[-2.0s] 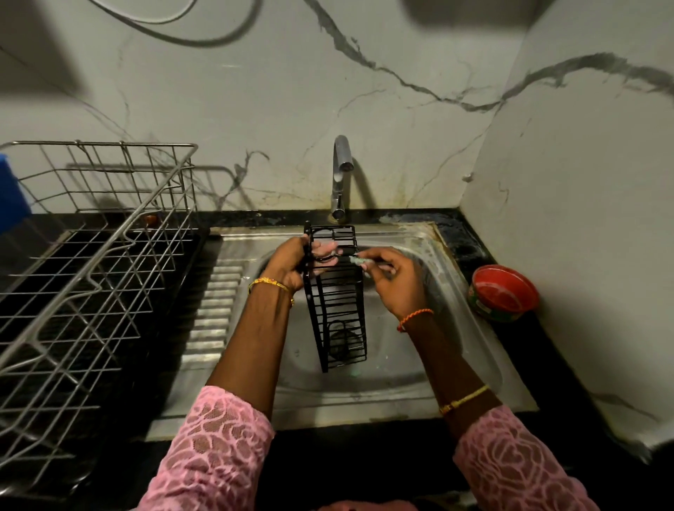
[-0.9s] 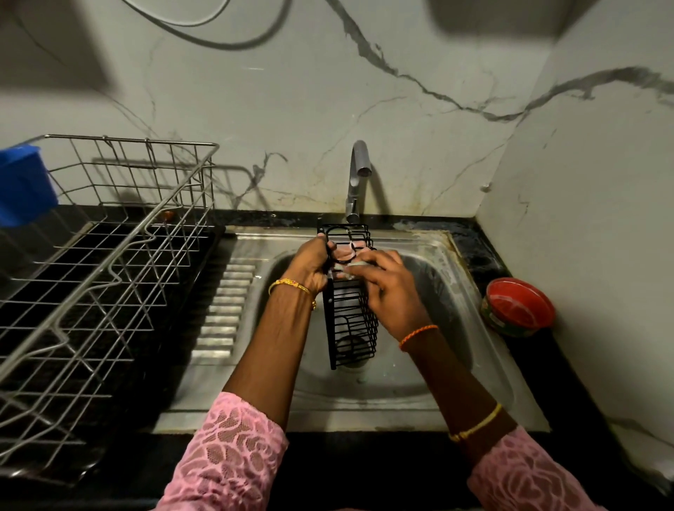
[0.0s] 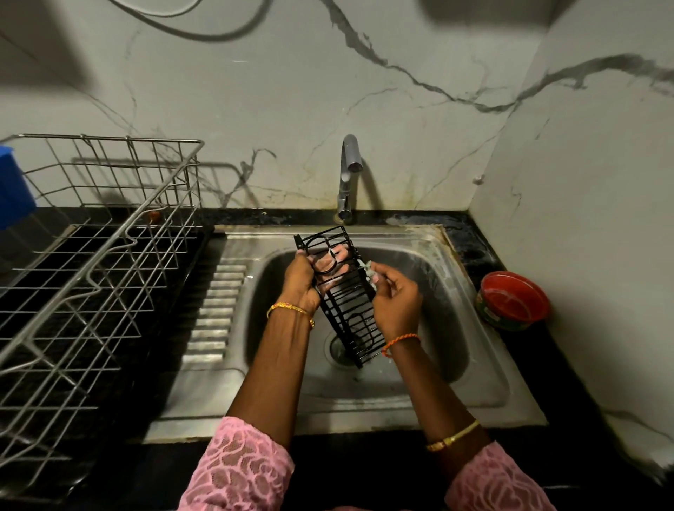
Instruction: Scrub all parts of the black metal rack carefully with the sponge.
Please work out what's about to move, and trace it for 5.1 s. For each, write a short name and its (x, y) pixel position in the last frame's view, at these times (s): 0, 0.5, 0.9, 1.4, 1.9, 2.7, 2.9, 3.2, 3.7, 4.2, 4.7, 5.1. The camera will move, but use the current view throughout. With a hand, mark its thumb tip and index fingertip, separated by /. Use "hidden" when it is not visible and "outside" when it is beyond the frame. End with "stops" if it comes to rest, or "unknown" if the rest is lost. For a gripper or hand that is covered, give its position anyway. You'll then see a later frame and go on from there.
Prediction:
black wire rack: (344, 295) (351, 295) (350, 294) (349, 292) (349, 295) (350, 294) (352, 294) (350, 289) (350, 286) (347, 280) (346, 281) (352, 292)
small pale green sponge: (370, 273) (353, 291) (343, 290) (352, 277) (355, 278) (361, 264) (361, 266) (347, 303) (361, 296) (367, 271) (362, 254) (367, 296)
left hand: (302, 254)/(332, 253) (308, 270)/(331, 260) (303, 269)/(324, 258) (297, 276)/(306, 272) (298, 283)/(297, 285) (297, 289)/(296, 293) (300, 287)/(300, 290) (299, 287)/(297, 292) (299, 284)/(293, 289) (297, 278)/(296, 281) stops
right hand: (378, 278)/(370, 266) (364, 298)/(358, 286) (349, 308)/(341, 294) (361, 286)/(353, 270) (370, 282)/(357, 266) (361, 274)/(356, 264) (363, 282)/(358, 273) (345, 315)/(339, 307) (365, 301)/(364, 285) (374, 276)/(369, 264) (369, 259)/(373, 251) (371, 298)/(369, 288)

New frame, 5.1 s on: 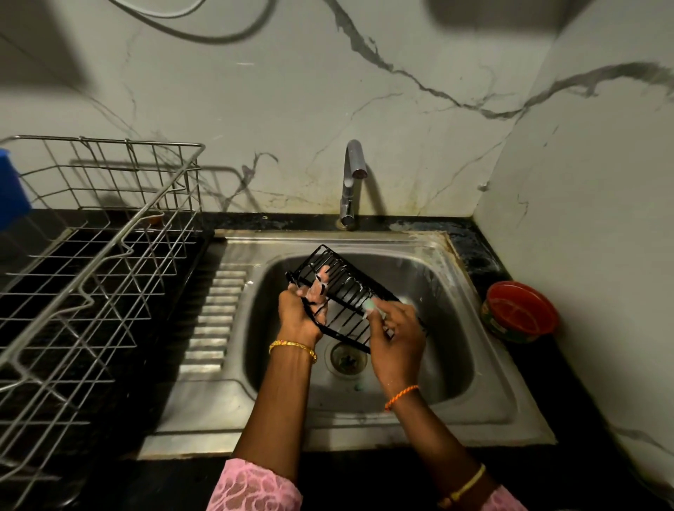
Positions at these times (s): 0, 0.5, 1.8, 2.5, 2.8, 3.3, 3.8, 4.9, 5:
small pale green sponge: (371, 307) (361, 270) (368, 253) (369, 271) (350, 261) (345, 284) (358, 306) (343, 266) (347, 263)
left hand: (304, 287)/(299, 293) (313, 258)/(322, 274) (338, 254)/(336, 286) (337, 237)/(336, 283) (327, 250)/(335, 291) (325, 270)/(329, 306) (321, 267)/(324, 303) (291, 260)/(314, 293) (295, 261)/(314, 295)
right hand: (375, 308)/(372, 298) (364, 263)/(358, 254) (375, 255)/(367, 249) (377, 269)/(378, 255) (347, 262)/(347, 256) (350, 285)/(344, 279) (362, 304)/(352, 301) (347, 263)/(337, 256) (352, 262)/(343, 254)

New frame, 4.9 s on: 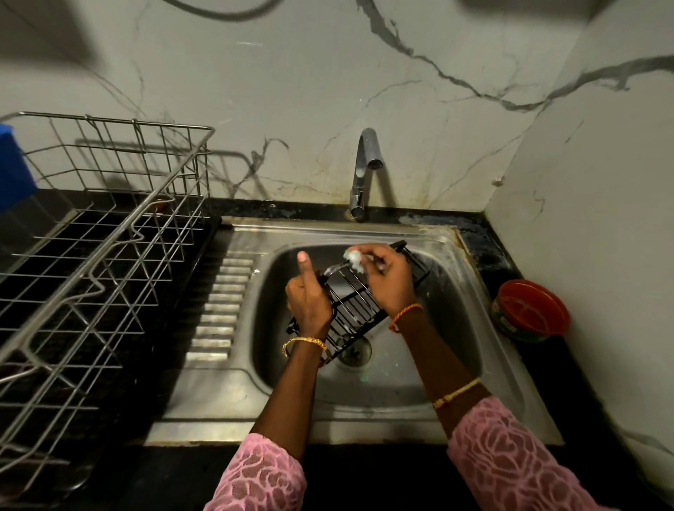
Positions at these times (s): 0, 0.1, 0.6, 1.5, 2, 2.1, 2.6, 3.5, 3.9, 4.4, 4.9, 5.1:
black wire rack: (357, 300) (358, 299) (359, 304) (356, 303) (352, 300) (352, 300) (351, 298) (353, 288) (346, 292) (344, 291) (352, 292) (352, 294)
small pale green sponge: (355, 259) (358, 256) (367, 258) (353, 258) (362, 254) (375, 248) (379, 244) (404, 229) (372, 240) (358, 269) (360, 261) (377, 281)
left hand: (302, 252)/(325, 286) (306, 253)/(325, 287) (315, 267)/(314, 296) (308, 265)/(310, 293) (305, 262)/(304, 290) (305, 261)/(304, 289) (300, 261)/(307, 284) (294, 257)/(299, 278) (291, 260)/(294, 286) (287, 261)/(296, 283) (303, 260)/(305, 288) (307, 260)/(307, 293)
right hand: (359, 256)/(349, 248) (363, 255)/(355, 247) (375, 256)/(364, 249) (368, 254)/(355, 248) (373, 250)/(358, 245) (388, 244)/(375, 239) (387, 240)/(376, 236) (408, 230)/(404, 224) (384, 238)/(371, 231) (361, 270)/(352, 264) (367, 268)/(362, 260) (384, 280)/(380, 271)

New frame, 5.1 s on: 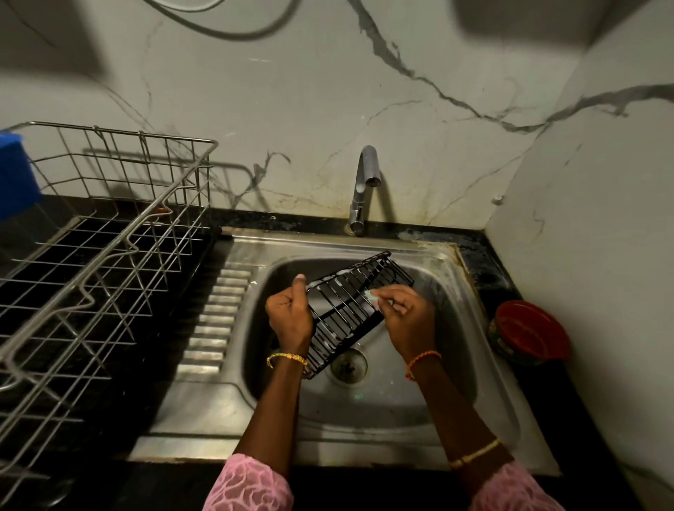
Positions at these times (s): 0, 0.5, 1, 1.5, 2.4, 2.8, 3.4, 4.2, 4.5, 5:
black wire rack: (345, 311) (346, 307) (352, 308) (349, 312) (336, 303) (340, 307) (339, 314) (336, 327) (333, 320) (341, 310)
small pale green sponge: (372, 298) (366, 298) (353, 279) (352, 282) (354, 301) (336, 284) (330, 284) (325, 293) (334, 311) (334, 309)
left hand: (302, 275)/(300, 309) (299, 275)/(302, 307) (309, 275)/(311, 309) (309, 277)/(308, 309) (294, 273)/(300, 304) (305, 272)/(311, 305) (297, 278)/(305, 310) (304, 285)/(312, 318) (291, 284)/(299, 315) (301, 275)/(300, 310)
right hand: (378, 297)/(375, 288) (370, 303)/(363, 294) (360, 285)/(354, 274) (359, 287)/(355, 278) (358, 306)/(354, 298) (338, 289)/(333, 281) (330, 291)/(327, 285) (328, 297)/(327, 291) (336, 316)/(333, 311) (337, 318)/(333, 314)

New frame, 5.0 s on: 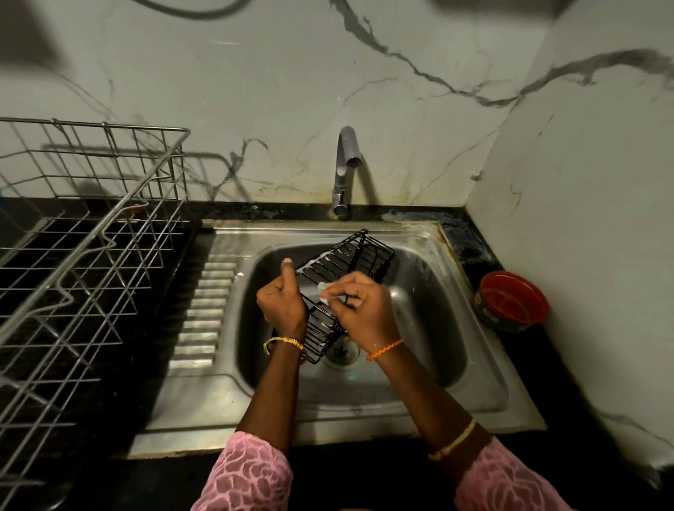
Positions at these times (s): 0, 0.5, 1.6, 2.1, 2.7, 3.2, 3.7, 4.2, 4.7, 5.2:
black wire rack: (332, 293) (343, 302) (350, 281) (348, 278) (353, 275) (354, 283) (354, 283) (349, 288) (348, 282) (349, 283)
small pale green sponge: (324, 292) (358, 239) (332, 233) (339, 268) (354, 270) (362, 247) (367, 267) (383, 298) (354, 252) (356, 256)
left hand: (288, 261)/(290, 296) (298, 263)/(292, 290) (338, 253)/(317, 292) (321, 251)/(316, 294) (326, 250)/(318, 295) (332, 253)/(320, 296) (329, 253)/(319, 296) stops
right hand: (328, 300)/(324, 297) (359, 243)/(351, 232) (332, 230)/(326, 226) (346, 269)/(338, 261) (360, 278)/(349, 275) (364, 251)/(361, 237) (372, 270)/(368, 261) (390, 305)/(387, 293) (365, 252)/(357, 245) (362, 252)/(357, 246)

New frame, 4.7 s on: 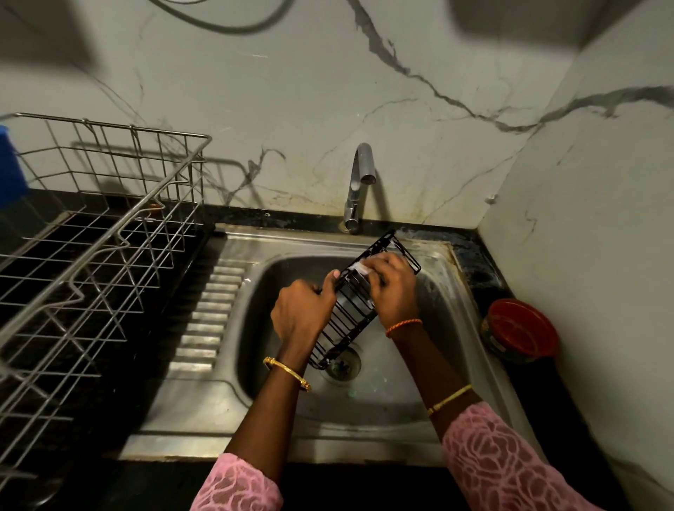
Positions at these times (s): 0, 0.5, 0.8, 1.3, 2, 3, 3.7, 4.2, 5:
black wire rack: (354, 298) (355, 299) (346, 302) (351, 302) (346, 295) (340, 292) (338, 296) (349, 301) (345, 311)
small pale green sponge: (362, 269) (364, 272) (379, 301) (358, 259) (375, 230) (365, 264) (374, 279) (359, 269) (360, 284)
left hand: (335, 267)/(321, 308) (334, 270)/(320, 310) (328, 272)/(312, 313) (321, 271)/(315, 308) (308, 269)/(309, 303) (320, 264)/(307, 306) (321, 267)/(303, 308) (334, 266)/(314, 311) (327, 254)/(332, 293)
right hand: (373, 269)/(365, 261) (370, 269)/(365, 263) (385, 299)/(380, 295) (377, 262)/(362, 250) (393, 242)/(373, 228) (369, 267)/(365, 262) (380, 280)/(374, 276) (366, 272)/(357, 267) (366, 285)/(360, 276)

